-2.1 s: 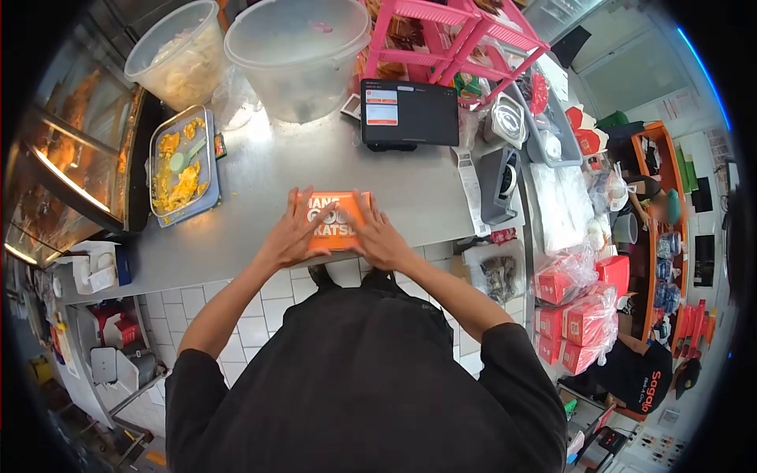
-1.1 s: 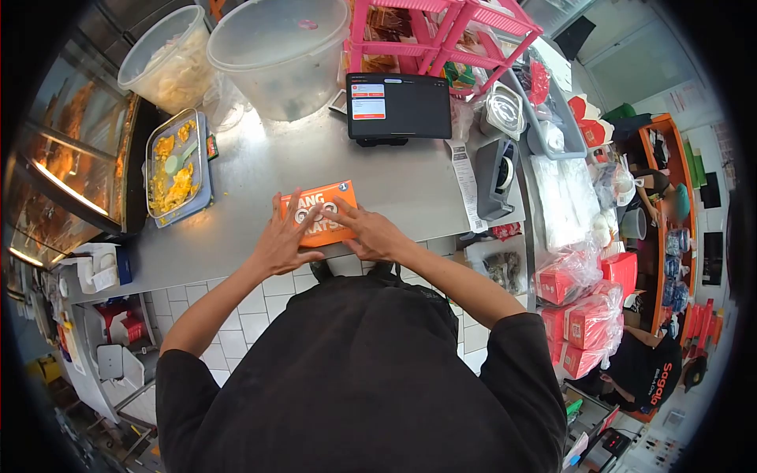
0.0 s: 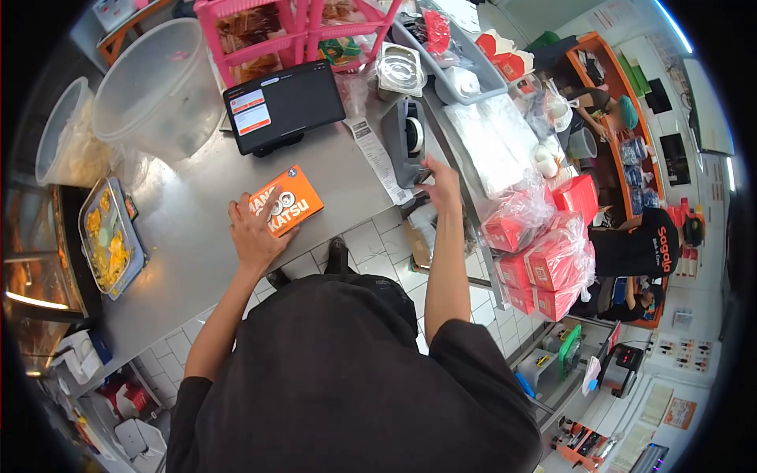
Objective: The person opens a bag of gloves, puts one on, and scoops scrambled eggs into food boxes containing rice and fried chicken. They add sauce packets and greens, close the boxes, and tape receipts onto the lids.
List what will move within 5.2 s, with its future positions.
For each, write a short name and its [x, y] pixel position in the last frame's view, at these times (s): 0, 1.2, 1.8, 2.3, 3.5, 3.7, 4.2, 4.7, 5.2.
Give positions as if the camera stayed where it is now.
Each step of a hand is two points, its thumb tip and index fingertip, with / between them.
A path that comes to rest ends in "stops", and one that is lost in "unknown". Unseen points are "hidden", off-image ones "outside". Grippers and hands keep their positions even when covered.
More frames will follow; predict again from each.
closed orange katsu box: [285, 201] [287, 197] [297, 193] [324, 185] [336, 174] stops
long paper receipt: [378, 160] [378, 160] [368, 150] [312, 183] [336, 162] stops
open box of rice and chicken: [73, 362] [73, 362] [73, 362] [73, 362] [73, 362] [73, 362] [79, 365] [109, 354] [145, 316]
open box of rice and chicken: [88, 350] [88, 350] [88, 350] [88, 350] [88, 350] [88, 350] [85, 356] [135, 324] [183, 273]
long paper receipt: hidden hidden hidden hidden hidden hidden [92, 365] [132, 350] [175, 302]
left hand: [293, 229]/[280, 189] [285, 207]/[277, 184] [300, 215]/[280, 180] [334, 212]/[290, 167] [222, 269]/[201, 262] [173, 372]/[166, 372] [70, 375]/[72, 372] [104, 363]/[104, 355] [117, 329]/[125, 323]
right hand: [423, 160]/[416, 167] [284, 143]/[271, 123] [381, 164]/[384, 152] [327, 176]/[330, 166] [357, 187]/[354, 171] [242, 249]/[233, 237] [104, 359]/[103, 340] [149, 315]/[152, 300] [152, 217]/[152, 209]

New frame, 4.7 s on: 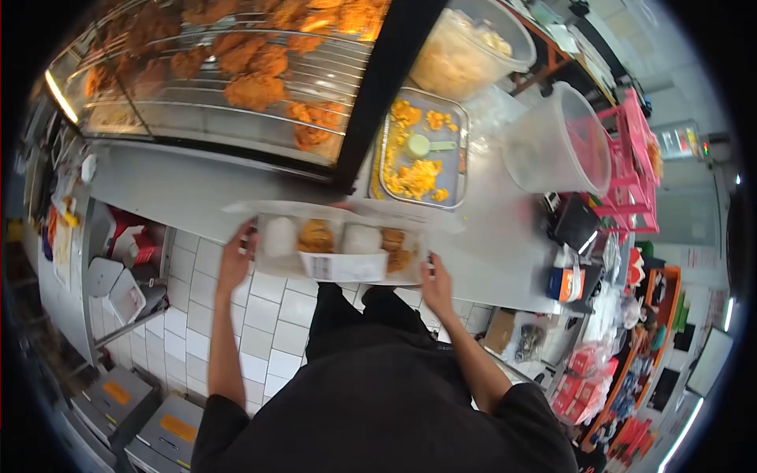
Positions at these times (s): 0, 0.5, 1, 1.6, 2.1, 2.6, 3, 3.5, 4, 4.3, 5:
open box of rice and chicken: [296, 240] [418, 260] stops
open box of rice and chicken: [381, 250] [484, 265] stops
long paper receipt: [343, 266] [467, 279] stops
green plastic scoop: [420, 145] [420, 145] [414, 143] [411, 175] [412, 159] [405, 173] [465, 160] [500, 261] [418, 158] [398, 182] [397, 172]
left hand: [257, 235]/[256, 223] [355, 234]/[357, 233] [378, 184]/[385, 203] [390, 179]/[393, 190] [388, 179]/[389, 192] [389, 180]/[391, 191] [388, 182]/[389, 193] [387, 181]/[387, 192] [391, 181]/[379, 159] stops
right hand: [425, 264]/[428, 252] [558, 243]/[555, 234] [439, 146]/[434, 139] [419, 201]/[420, 200] [437, 173]/[429, 169] [424, 176]/[415, 178] [493, 188]/[479, 184] [506, 292]/[509, 274] [451, 182]/[443, 173] [413, 192]/[414, 194] [417, 176]/[413, 176]

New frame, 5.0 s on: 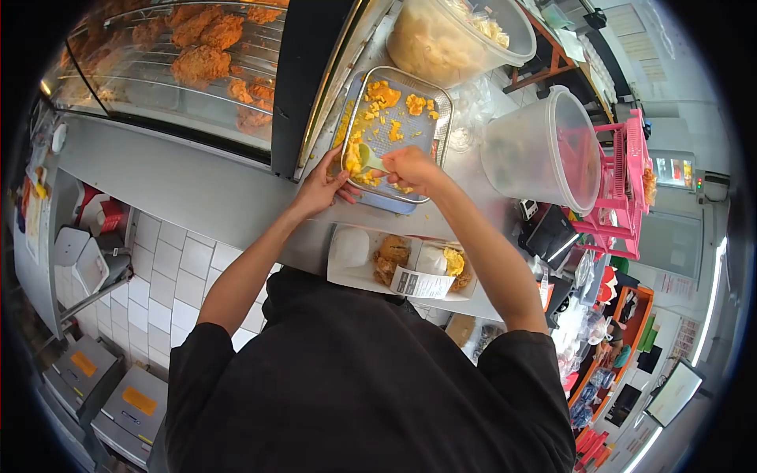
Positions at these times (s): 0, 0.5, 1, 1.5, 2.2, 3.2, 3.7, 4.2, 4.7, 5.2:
green plastic scoop: [363, 157] [399, 139] [380, 248] [368, 124] [402, 133] stops
metal mesh tray of scrambled eggs: [397, 134] [397, 132] [414, 159] stops
clear plastic glove: hidden hidden hidden hidden hidden hidden [422, 356] [448, 373] [459, 375] [457, 372]
left hand: [351, 173]/[344, 148] [344, 175]/[334, 148] [322, 241]/[316, 220] [331, 245]/[329, 225] [309, 277]/[292, 260] [321, 335]/[315, 323] [426, 369]/[412, 359] [436, 382]/[433, 373] [445, 375]/[455, 371] [436, 386]/[443, 384]
right hand: [379, 166]/[375, 165] [429, 168]/[413, 168] [395, 285]/[395, 269] [452, 232]/[476, 202] [545, 266]/[551, 246] [504, 85]/[512, 83] [444, 375]/[446, 365] [463, 357]/[462, 353] [473, 361]/[470, 357] [472, 355]/[472, 349]

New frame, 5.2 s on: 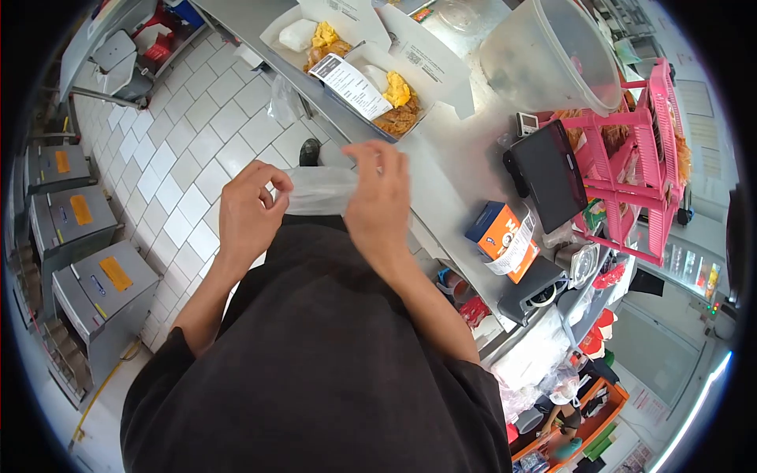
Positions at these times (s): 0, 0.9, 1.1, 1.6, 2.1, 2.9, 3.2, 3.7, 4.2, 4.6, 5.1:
clear plastic glove: [318, 190] [335, 183] [331, 129] [318, 139] [364, 86] [372, 95] [371, 86] outside outside [258, 54] [286, 50]
left hand: [278, 198]/[285, 191] [340, 208]/[353, 184] [344, 155]/[332, 126] [322, 129]/[339, 105] [410, 111]/[410, 89] [401, 92]/[414, 90] [409, 94]/[423, 88] outside outside [290, 41]/[300, 29] [310, 53]/[336, 40]
right hand: [359, 187]/[354, 148] [356, 193]/[357, 140] [372, 170]/[384, 150] [312, 206]/[325, 202] [461, 198]/[484, 180] [550, 202]/[551, 210] [552, 195]/[557, 204] [546, 204]/[562, 202] [545, 212]/[561, 206] [557, 209]/[574, 210] [544, 199]/[561, 202]

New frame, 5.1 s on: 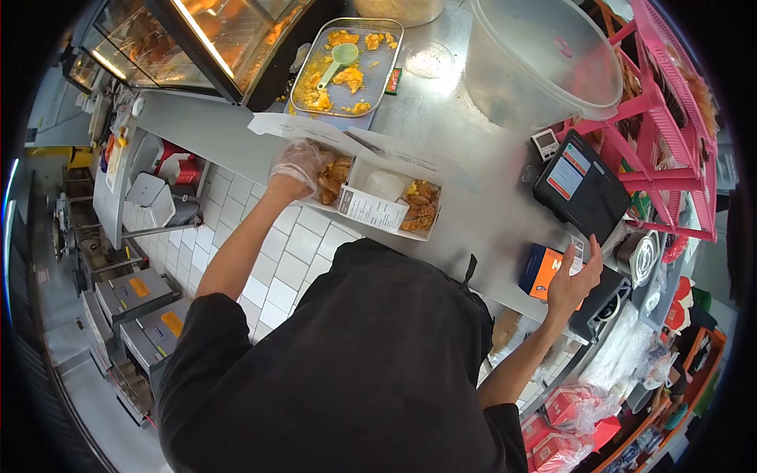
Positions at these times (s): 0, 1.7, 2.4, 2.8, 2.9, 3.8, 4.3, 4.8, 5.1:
long paper receipt: [373, 209] [373, 209] [373, 209] [373, 209] [373, 209] [362, 206] [419, 248] [492, 260] [489, 247]
clear plastic glove: [297, 166] [378, 203] [415, 80] stops
small packet of greens: hidden hidden [526, 54] [522, 37] [522, 34] [311, 153] stops
small packet of greens: hidden hidden [544, 60] [530, 43] [527, 39] [412, 182] stops
left hand: [316, 180]/[331, 155] [361, 222]/[373, 158] [264, 276]/[256, 265] [302, 300]/[303, 294] [300, 305]/[302, 301] [266, 170]/[260, 156] [410, 248]/[412, 231] [500, 239]/[495, 226] [502, 252]/[513, 233]
right hand: [574, 245]/[594, 237] [383, 169]/[381, 152] [523, 43]/[514, 25] [522, 74]/[522, 67] [520, 43]/[520, 35] [369, 213]/[376, 193] [414, 278]/[439, 264] [485, 275]/[491, 267] [481, 273]/[478, 283]

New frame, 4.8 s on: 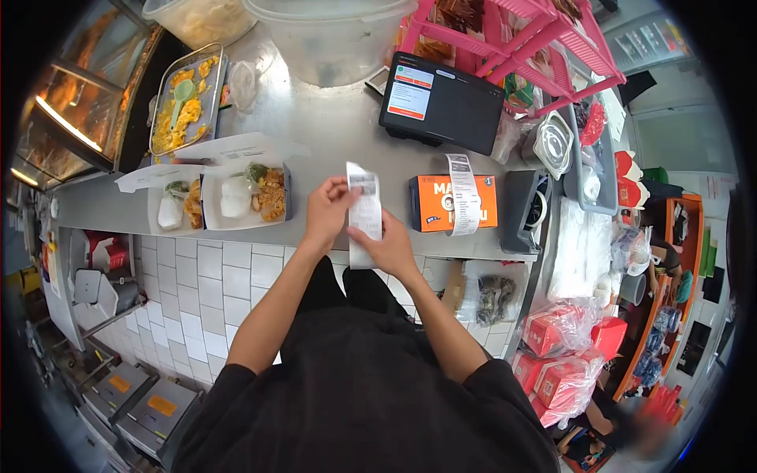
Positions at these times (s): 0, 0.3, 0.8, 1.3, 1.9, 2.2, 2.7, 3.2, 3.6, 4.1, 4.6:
open box of rice and chicken: [247, 195] [247, 195] [247, 195] [247, 195] [247, 195] [247, 195] [247, 195] [247, 195] [247, 195] [251, 196] [312, 210]
long paper receipt: [364, 213] [360, 203] [330, 182] [315, 192] [315, 192] [315, 192] [315, 192] [315, 192] [317, 193] [330, 103] [330, 103]
brown sauce packet: hidden hidden hidden hidden [566, 6] [579, 4] [412, 166] [256, 202] [265, 193] stops
left hand: [356, 188]/[349, 178] [369, 201]/[365, 175] [310, 246]/[311, 224] [244, 314]/[246, 306] [294, 282]/[293, 275] [317, 317]/[314, 315] [334, 276]/[318, 240] [165, 232]/[158, 221] [147, 220]/[135, 212] [215, 245]/[216, 242] [253, 176]/[246, 154]
right hand: [353, 230]/[361, 220] [364, 232]/[370, 244] [342, 217]/[337, 194] [392, 257]/[408, 232] [572, 15]/[572, 5] [586, 4]/[587, 3] [448, 166]/[446, 168] [235, 216]/[243, 204] [323, 184]/[339, 174] [296, 207]/[315, 186] [384, 160]/[397, 146]

